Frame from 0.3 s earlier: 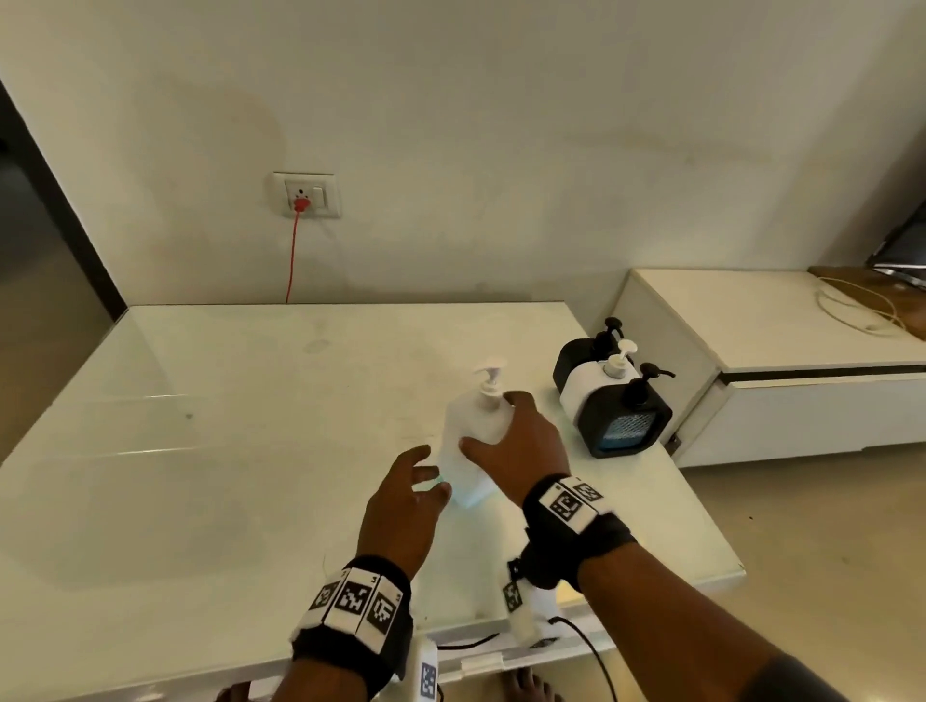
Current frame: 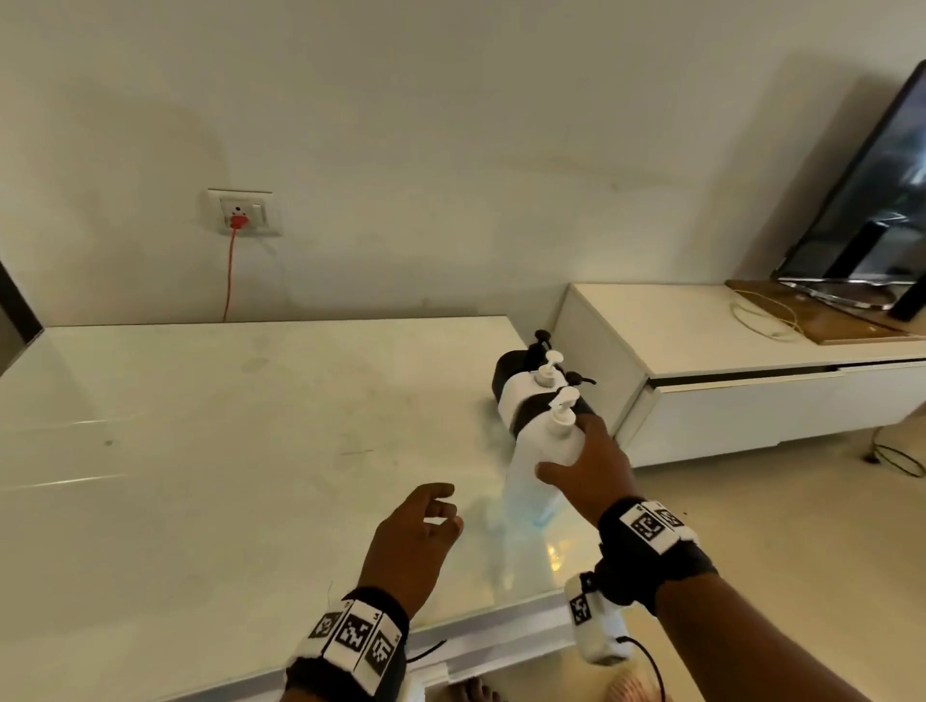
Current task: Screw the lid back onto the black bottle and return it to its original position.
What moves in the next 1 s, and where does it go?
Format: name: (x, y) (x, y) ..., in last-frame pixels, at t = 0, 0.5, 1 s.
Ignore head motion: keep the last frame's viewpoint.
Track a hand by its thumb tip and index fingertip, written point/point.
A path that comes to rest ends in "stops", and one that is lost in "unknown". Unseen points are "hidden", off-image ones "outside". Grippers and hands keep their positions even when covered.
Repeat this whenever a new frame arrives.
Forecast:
translucent white pump bottle: (544, 463) (581, 451) (575, 441)
left hand: (453, 514)/(454, 489) (478, 525)/(479, 507) (491, 520)/(495, 506)
right hand: (536, 467)/(569, 419) (570, 458)/(608, 418) (555, 446)/(610, 418)

